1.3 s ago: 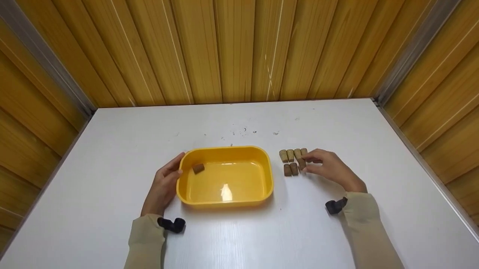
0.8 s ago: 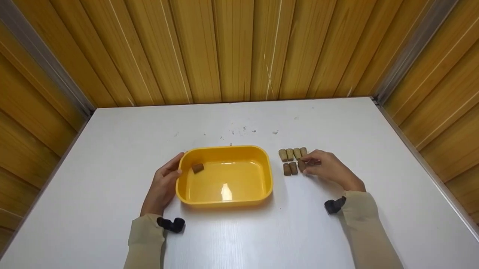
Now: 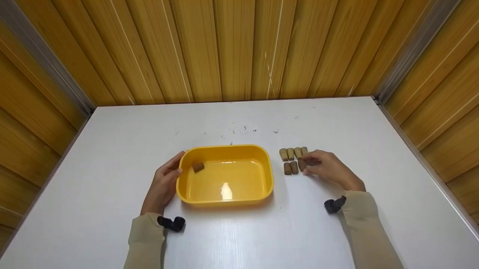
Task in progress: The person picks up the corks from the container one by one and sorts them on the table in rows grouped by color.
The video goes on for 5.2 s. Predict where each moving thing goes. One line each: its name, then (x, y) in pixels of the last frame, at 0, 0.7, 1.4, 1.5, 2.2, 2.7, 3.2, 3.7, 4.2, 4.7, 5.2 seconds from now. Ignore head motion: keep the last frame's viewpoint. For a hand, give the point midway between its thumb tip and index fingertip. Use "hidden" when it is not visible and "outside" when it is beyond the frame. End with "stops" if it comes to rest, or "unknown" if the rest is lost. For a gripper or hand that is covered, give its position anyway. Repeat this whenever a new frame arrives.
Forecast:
right hand: (307, 167) (307, 167) (305, 160) (303, 158) (274, 147) (245, 150) (221, 158) (210, 163) (203, 171) (203, 175) (203, 176)

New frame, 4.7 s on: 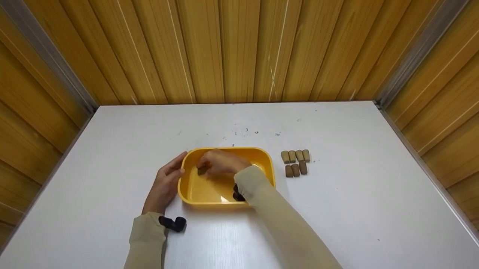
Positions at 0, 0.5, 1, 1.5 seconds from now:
right hand: (205, 176) (205, 177) (211, 176) (214, 173)

